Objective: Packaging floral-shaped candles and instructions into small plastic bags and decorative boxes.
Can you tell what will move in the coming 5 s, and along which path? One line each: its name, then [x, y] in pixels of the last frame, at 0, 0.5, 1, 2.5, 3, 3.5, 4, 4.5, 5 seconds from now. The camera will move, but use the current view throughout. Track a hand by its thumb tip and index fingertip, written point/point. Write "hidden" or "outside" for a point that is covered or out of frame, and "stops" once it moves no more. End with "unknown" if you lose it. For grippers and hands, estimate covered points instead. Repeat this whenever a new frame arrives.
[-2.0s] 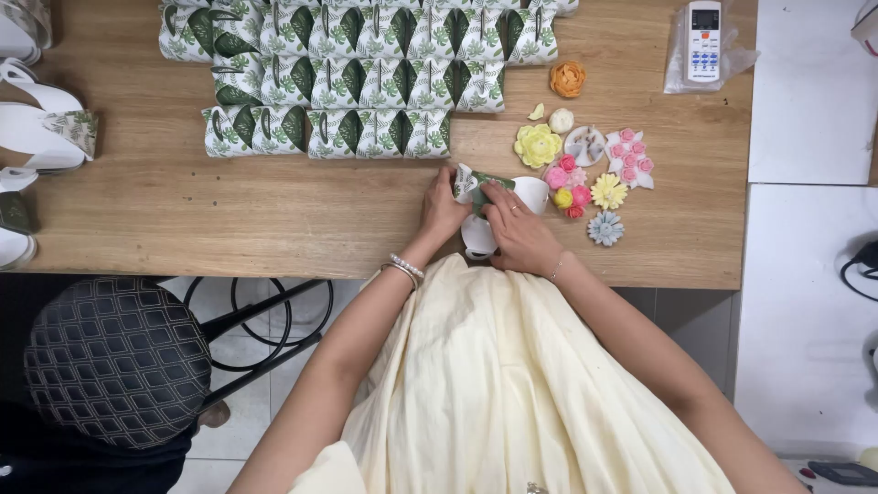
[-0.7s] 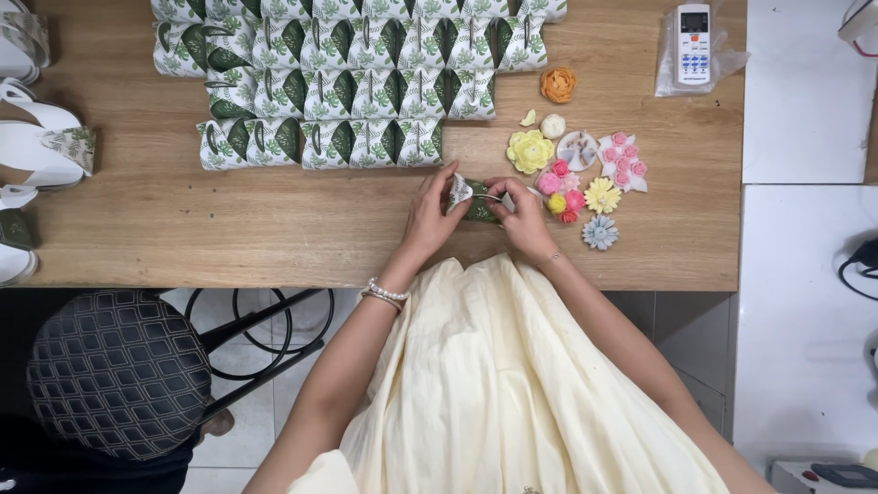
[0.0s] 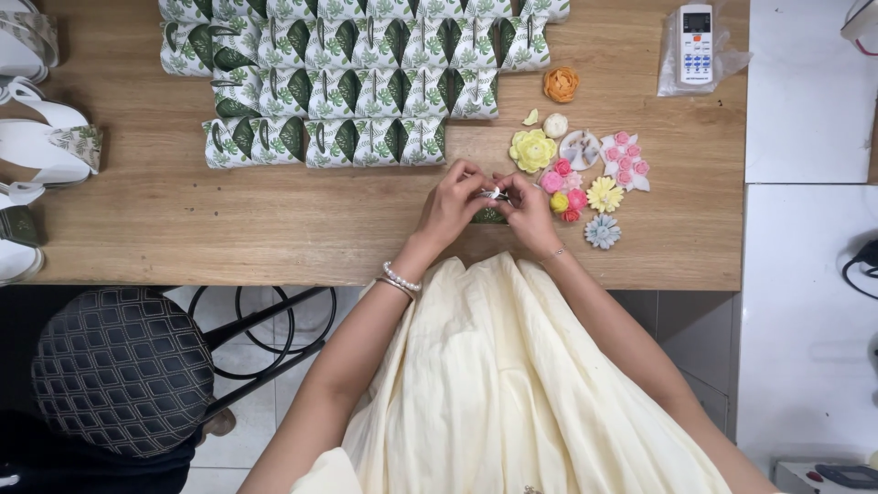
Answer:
green leaf-print gift box: [491, 203] [495, 204] [498, 202] [491, 208] [488, 206] [476, 219] [485, 215] [473, 166] [489, 127]
left hand: [493, 201]/[490, 186] [496, 203]/[487, 194] [478, 202]/[489, 196] [488, 212]/[485, 204] [485, 215]/[483, 200] [487, 245]/[474, 193] [445, 255]/[440, 237] [401, 277]/[396, 265] [213, 238]/[198, 225]
right hand: [495, 204]/[497, 190] [507, 199]/[508, 195] [506, 195]/[507, 198] [501, 215]/[504, 205] [494, 217]/[496, 209] [485, 226]/[487, 213] [481, 214]/[486, 208] [470, 149]/[475, 146] [458, 132]/[471, 130]

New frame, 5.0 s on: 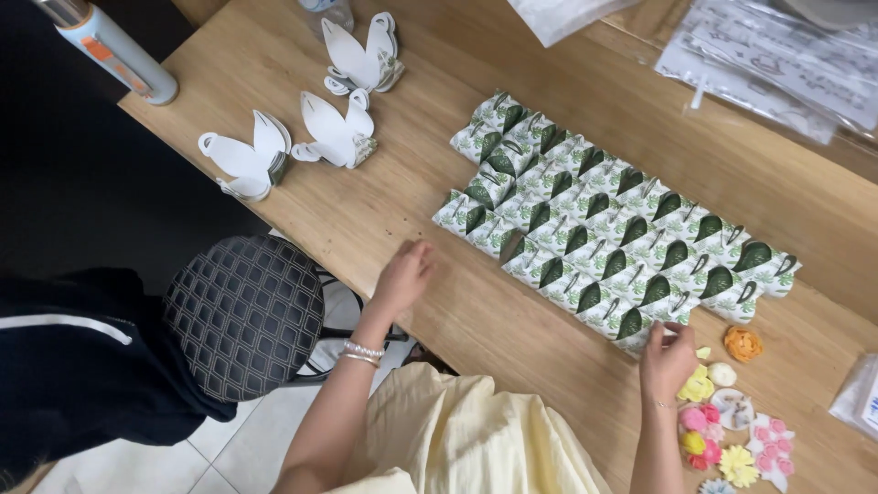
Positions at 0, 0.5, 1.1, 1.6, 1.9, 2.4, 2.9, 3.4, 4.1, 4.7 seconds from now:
green leaf-print gift box: [338, 136] [350, 111] [354, 104] [493, 212] [548, 317] [607, 392] [728, 433] stops
left hand: [433, 264]/[430, 249] [371, 120]/[356, 110] [365, 113]/[353, 114] [512, 252]/[501, 247] [613, 376]/[619, 353] [583, 410]/[592, 384] outside outside outside [802, 337]/[776, 332]
right hand: [657, 322]/[667, 328] [616, 339]/[619, 339] [561, 312]/[564, 310] [540, 316]/[568, 295] [572, 365]/[611, 336] [624, 415]/[654, 404] outside outside outside outside

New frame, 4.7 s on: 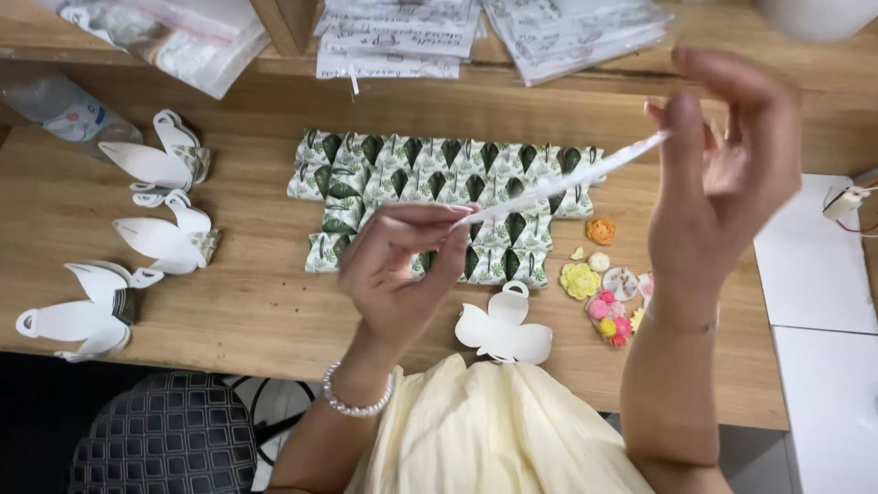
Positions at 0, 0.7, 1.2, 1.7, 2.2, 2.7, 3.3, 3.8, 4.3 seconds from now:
small plastic bag with instruction sheet: [562, 182] [540, 307] [534, 269] [524, 286] [538, 292] [562, 291] [525, 318] [547, 309] [544, 327]
left hand: [461, 228]/[445, 235] [538, 318]/[541, 306] [534, 280]/[543, 274] [529, 304]/[544, 298] [531, 305]/[543, 297] [533, 298]/[559, 271] [498, 322]/[531, 318] [559, 351]/[545, 251] [547, 359]/[558, 273]
right hand: [674, 84]/[689, 58] [562, 302]/[566, 274] [545, 303]/[564, 273] [553, 300]/[555, 282] [589, 285]/[579, 286] [619, 282]/[596, 280] [558, 316]/[563, 310] [565, 313]/[567, 304] [546, 317]/[534, 315]

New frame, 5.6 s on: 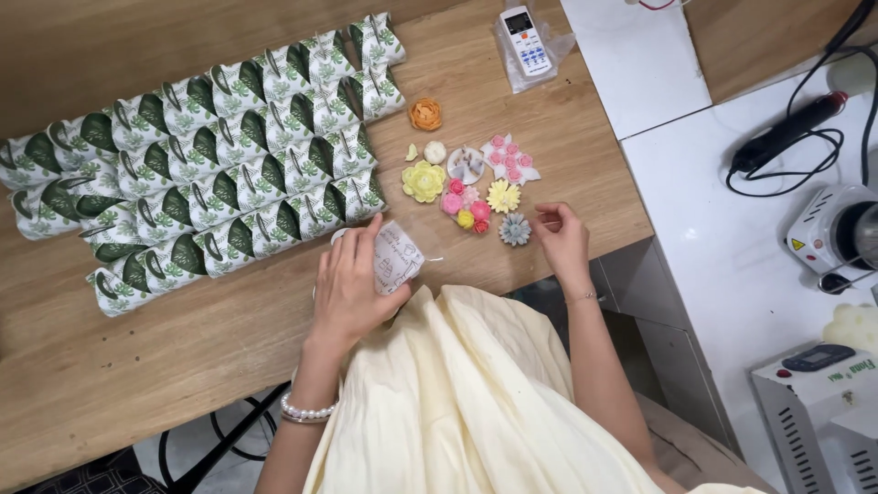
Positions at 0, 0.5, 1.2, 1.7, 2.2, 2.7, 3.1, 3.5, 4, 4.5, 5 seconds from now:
small plastic bag with instruction sheet: [394, 257] [400, 258] [377, 266] [370, 279] [384, 284] [389, 280] [388, 275] [384, 284] [382, 236] [386, 238] [366, 211]
pale blue flower candle: [514, 229] [516, 230] [418, 235] [387, 267] [384, 278] [382, 269] [383, 267] [382, 268] [371, 246] [358, 248] [342, 232]
left hand: [405, 287]/[373, 215] [410, 289]/[383, 216] [387, 302]/[352, 214] [384, 315]/[350, 222] [394, 322]/[366, 223] [400, 309]/[367, 212] [404, 289]/[349, 191] [360, 246]/[349, 183] [353, 240]/[359, 221] [380, 243]/[369, 215] [358, 216]/[352, 200]
right hand: [530, 221]/[534, 208] [502, 246]/[527, 215] [444, 234]/[437, 195] [422, 257]/[409, 229] [420, 264]/[421, 240] [419, 260]/[422, 239] [419, 264]/[426, 248] [409, 268]/[408, 253] [407, 240]/[413, 220] [409, 235]/[412, 218] [447, 192]/[428, 172]

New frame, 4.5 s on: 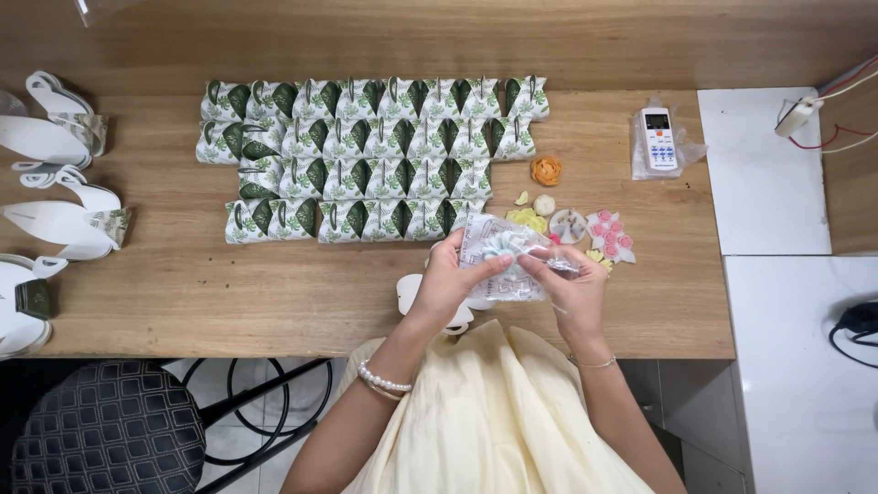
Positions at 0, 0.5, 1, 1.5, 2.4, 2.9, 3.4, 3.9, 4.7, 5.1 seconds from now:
green leaf-print gift box: [442, 299] [442, 299] [442, 299] [442, 299] [442, 299] [442, 299] [442, 299] [442, 299] [438, 293] [433, 284]
small plastic bag with instruction sheet: [508, 258] [501, 228] [523, 248] [510, 259] [504, 269] [490, 254] [492, 263] [482, 254] [457, 290] [445, 273]
pale blue flower candle: [505, 251] [501, 232] [516, 257] [506, 268] [503, 282] [491, 262] [493, 264] [476, 257] [460, 293] [447, 274]
left hand: [505, 259]/[502, 233] [494, 230]/[491, 216] [485, 242]/[482, 204] [486, 242]/[489, 208] [493, 267]/[476, 208] [496, 269]/[483, 219] [499, 287]/[482, 237] [438, 239]/[433, 223] [437, 258]/[435, 249] [419, 265]/[418, 261]
right hand: [527, 263]/[534, 250] [581, 236]/[566, 215] [553, 247]/[543, 237] [551, 246]/[562, 216] [544, 242]/[555, 222] [505, 268]/[521, 211] [492, 291]/[492, 235] [495, 251]/[502, 229] [470, 291]/[475, 286] [466, 274]/[461, 272]

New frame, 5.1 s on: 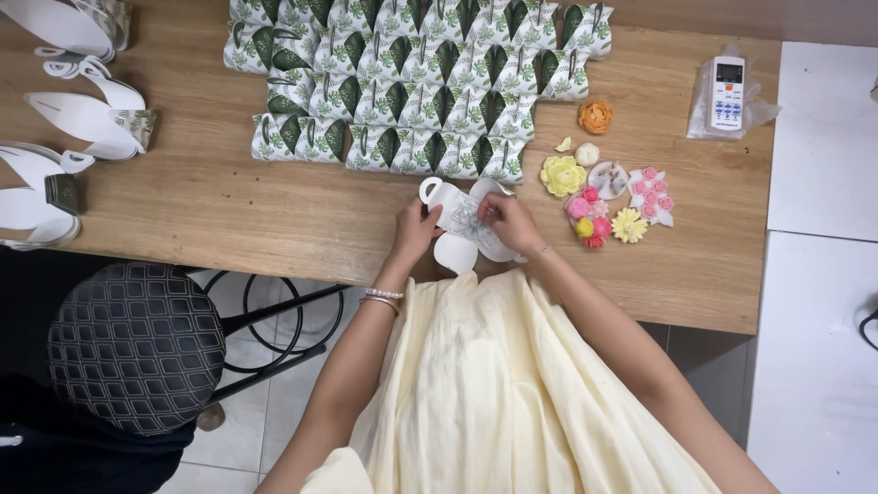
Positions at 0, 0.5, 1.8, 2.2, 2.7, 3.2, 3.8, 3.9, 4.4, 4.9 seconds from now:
green leaf-print gift box: [468, 224] [466, 227] [487, 210] [483, 209] [482, 213] [481, 216] [491, 220] [490, 223] [502, 221] [509, 222]
left hand: [441, 206]/[439, 202] [469, 223]/[443, 203] [472, 237]/[463, 212] [476, 232]/[466, 190] [472, 239]/[474, 191] [472, 191]/[470, 179] [488, 218]/[484, 210] [487, 217]/[485, 211] [495, 218]/[487, 209] [494, 223]/[488, 214]
right hand: [488, 220]/[484, 217] [479, 224]/[483, 208] [482, 230]/[488, 200] [480, 211]/[492, 197] [482, 213]/[485, 208] [498, 220]/[495, 209] [497, 213]/[497, 210] [500, 214]/[498, 211] [499, 207]/[496, 206] [515, 205]/[524, 202]

